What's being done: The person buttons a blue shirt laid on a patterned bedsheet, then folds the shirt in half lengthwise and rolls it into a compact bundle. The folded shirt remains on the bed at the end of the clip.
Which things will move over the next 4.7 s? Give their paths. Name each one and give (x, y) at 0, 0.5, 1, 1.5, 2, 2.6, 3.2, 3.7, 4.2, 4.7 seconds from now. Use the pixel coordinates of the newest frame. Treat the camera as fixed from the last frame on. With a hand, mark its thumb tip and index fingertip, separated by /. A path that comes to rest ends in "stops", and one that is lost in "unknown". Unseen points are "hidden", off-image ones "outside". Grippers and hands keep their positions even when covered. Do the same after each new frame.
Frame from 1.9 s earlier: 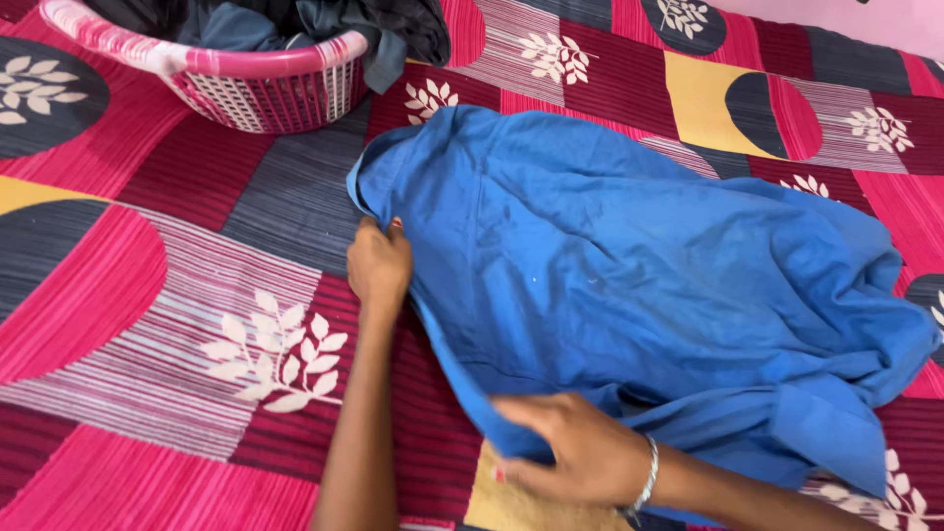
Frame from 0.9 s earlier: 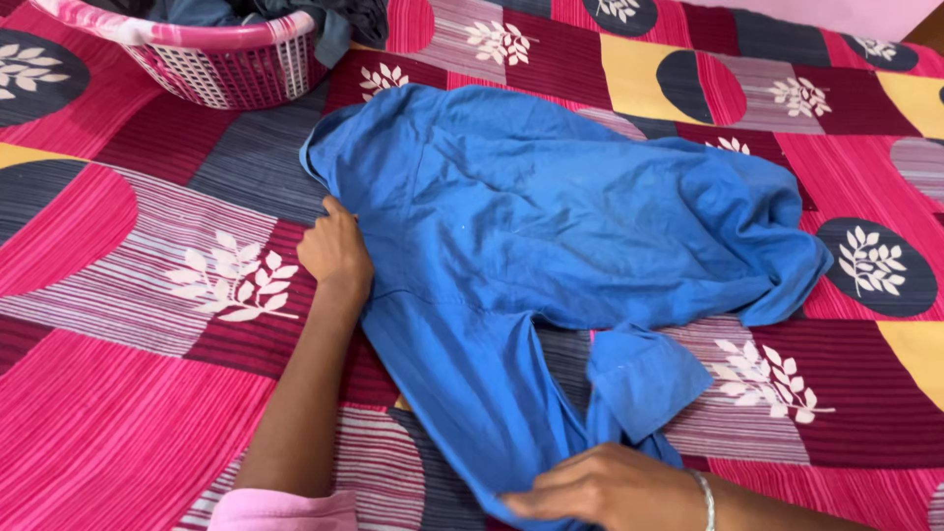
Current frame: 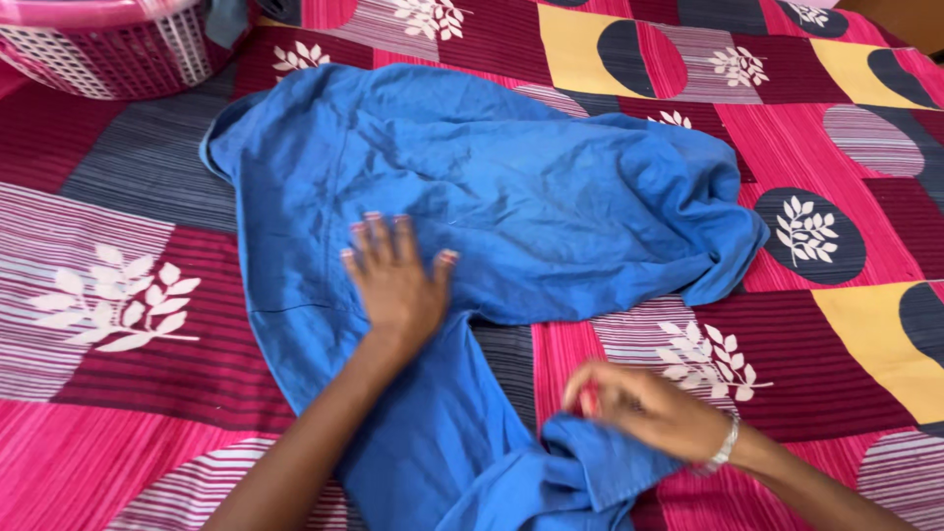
blue shirt: (465, 214) (461, 214) (477, 219) (470, 223) (483, 223) (489, 226) (488, 235) (489, 229) (524, 247) (527, 222)
left hand: (449, 253)/(402, 213) (507, 298)/(505, 257) (515, 307)/(523, 272) (540, 330)/(556, 292) (551, 345)/(572, 315) (553, 362)/(558, 345) (591, 326)/(569, 262) (587, 322)/(572, 256) (584, 140)/(569, 125) (518, 107)/(522, 86)
right hand: (584, 411)/(574, 410) (572, 293)/(558, 250) (827, 259)/(826, 239) (782, 283)/(792, 303) (825, 264)/(845, 274) (818, 288)/(845, 290) (684, 284)/(708, 241) (717, 270)/(745, 238) (695, 132)/(711, 125) (692, 189)/(665, 192)

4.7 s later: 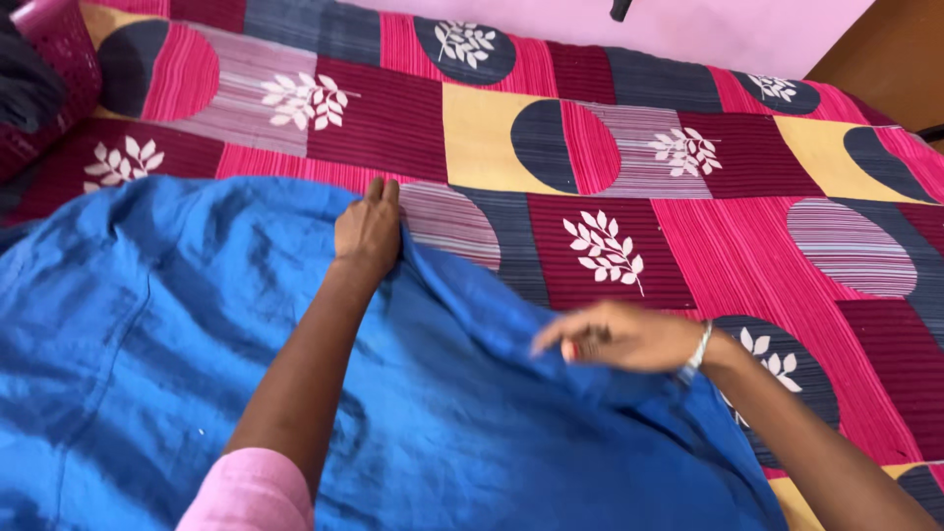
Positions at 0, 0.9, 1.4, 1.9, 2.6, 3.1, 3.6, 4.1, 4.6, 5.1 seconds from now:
blue shirt: (361, 391) (308, 394) (289, 419) (255, 437) (271, 395) (262, 353) (269, 348) (258, 336) (262, 381) (349, 364)
left hand: (383, 218)/(389, 191) (320, 250)/(329, 245) (314, 277)/(332, 256) (303, 333)/(310, 310) (252, 265)/(256, 236) (183, 203)/(186, 178) (243, 203)/(245, 196) (257, 194)/(254, 181) (363, 273)/(389, 259) (380, 207)/(388, 199)
right hand: (572, 363)/(546, 353) (543, 454)/(547, 421) outside outside/(488, 510) (388, 230)/(402, 227) (368, 111)/(395, 54) (330, 193)/(340, 190) (331, 189)/(351, 167) (417, 522)/(432, 505) (653, 275)/(644, 264)

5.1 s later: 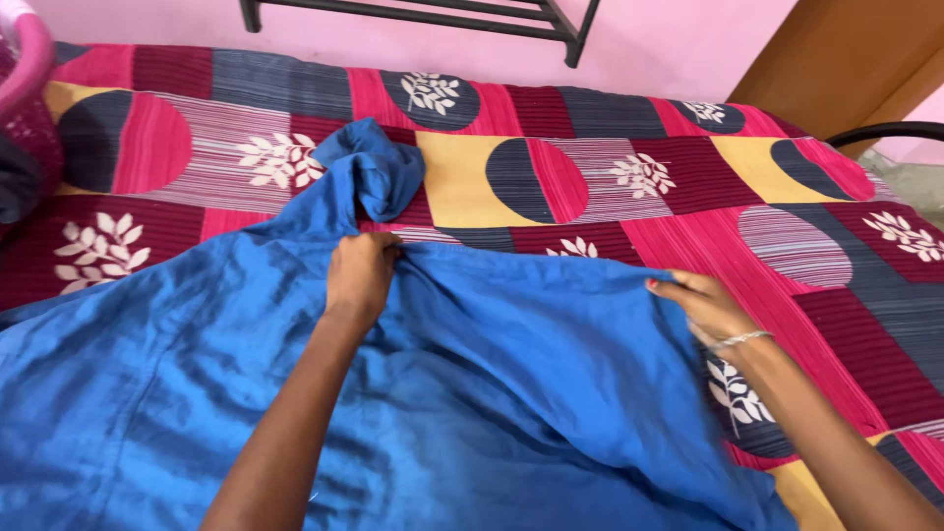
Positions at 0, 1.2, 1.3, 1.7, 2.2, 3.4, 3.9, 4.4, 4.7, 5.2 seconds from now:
blue shirt: (376, 406) (406, 361) (409, 346) (414, 348) (441, 348) (421, 349) (398, 341) (406, 339) (412, 343) (428, 342)
left hand: (392, 249)/(398, 241) (406, 183)/(407, 179) (405, 179)/(407, 175) (421, 214)/(411, 186) (484, 255)/(457, 219) (557, 381)/(555, 373) (549, 360)/(540, 344) (593, 367)/(572, 340) (605, 355)/(583, 324) (661, 381)/(649, 344)
right hand: (648, 286)/(637, 276) (651, 164)/(648, 175) (649, 158)/(647, 165) (603, 192)/(614, 169) (572, 235)/(579, 211) (693, 315)/(686, 313) (695, 282)/(702, 294) (697, 308)/(713, 336) (661, 321)/(672, 326) (739, 329)/(747, 327)

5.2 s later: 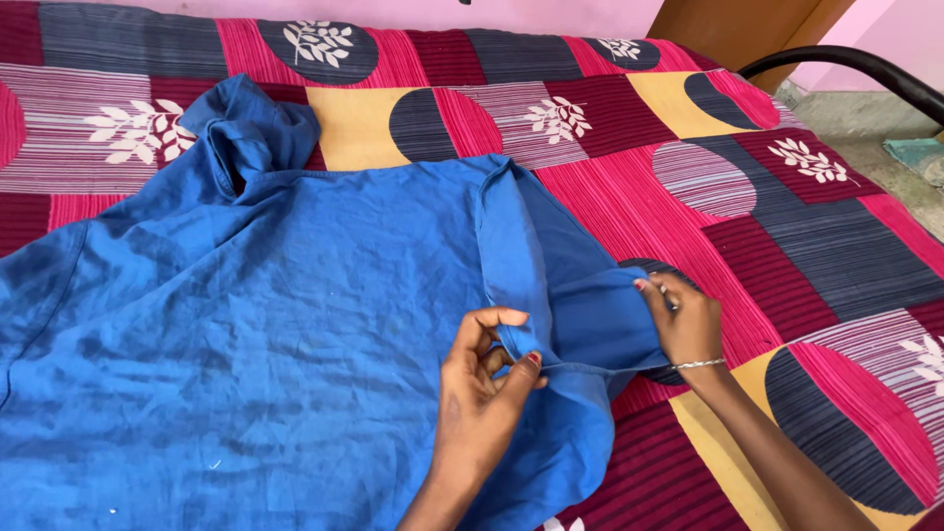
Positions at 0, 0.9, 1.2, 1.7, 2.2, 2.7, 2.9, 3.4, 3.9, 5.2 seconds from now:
blue shirt: (302, 336) (308, 332) (311, 331) (313, 334) (310, 329) (308, 331) (316, 329) (328, 334) (336, 335) (316, 346)
left hand: (535, 357)/(524, 319) (559, 369)/(551, 335) (554, 367)/(547, 334) (546, 367)/(539, 334) (540, 364)/(533, 332) (538, 362)/(533, 332) (554, 364)/(547, 333) (662, 375)/(672, 328) (588, 422)/(566, 352) (553, 388)/(511, 328)
right hand: (639, 288)/(648, 285) (610, 250)/(615, 244) (604, 270)/(619, 267) (595, 254)/(614, 261) (610, 246)/(617, 249) (589, 270)/(625, 284) (599, 267)/(619, 255) (673, 414)/(648, 434) (736, 446)/(730, 433) (527, 277)/(537, 240)

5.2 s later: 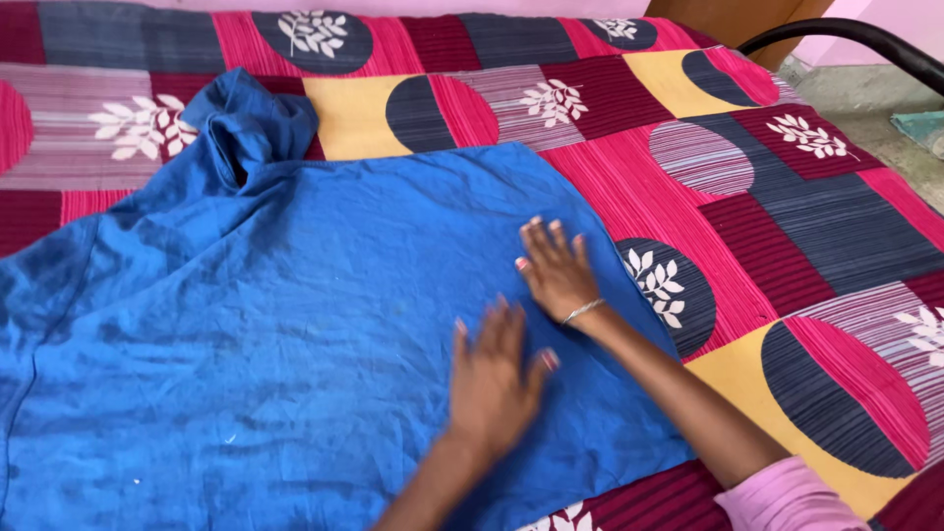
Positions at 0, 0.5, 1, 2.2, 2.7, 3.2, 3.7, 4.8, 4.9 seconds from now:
blue shirt: (325, 322) (317, 325) (310, 323) (316, 312) (332, 318) (298, 330) (289, 330) (299, 336) (286, 333)
left hand: (550, 360)/(511, 304) (431, 320)/(400, 271) (412, 226)/(384, 188) (411, 221)/(389, 182) (370, 204)/(334, 177) (328, 210)/(295, 179) (101, 226)/(102, 197) (59, 216)/(35, 229) (56, 216)/(48, 232)
right hand: (527, 257)/(537, 222) (504, 243)/(512, 208) (490, 190)/(498, 167) (450, 199)/(456, 170) (442, 192)/(453, 166) (365, 206)/(376, 175) (228, 243)/(254, 206) unknown

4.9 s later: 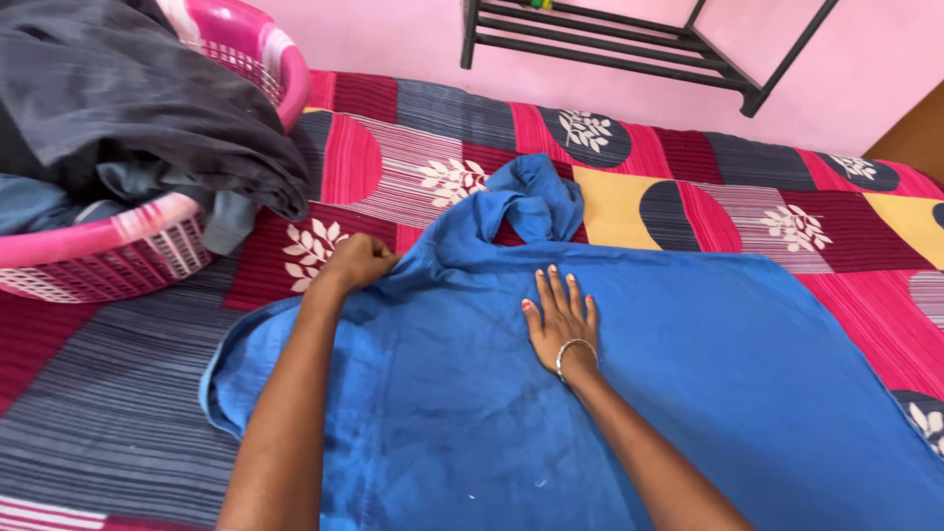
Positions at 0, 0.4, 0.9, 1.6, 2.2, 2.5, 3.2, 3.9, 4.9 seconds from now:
blue shirt: (561, 391) (564, 392) (563, 385) (555, 383) (551, 381) (553, 384) (560, 418) (518, 415) (520, 414)
left hand: (402, 253)/(383, 263) (388, 250)/(370, 258) (367, 216)/(335, 226) (378, 257)/(333, 231) (394, 302)/(359, 260) (397, 302)/(359, 258) (232, 386)/(154, 377) (221, 404)/(190, 388) (244, 391)/(228, 403)
right hand: (527, 304)/(542, 271) (526, 304)/(541, 270) (527, 303)/(542, 269) (525, 303)/(540, 268) (525, 299)/(539, 265) (524, 298)/(540, 264) (367, 325)/(367, 317) (274, 312)/(261, 319) (278, 334)/(266, 330)

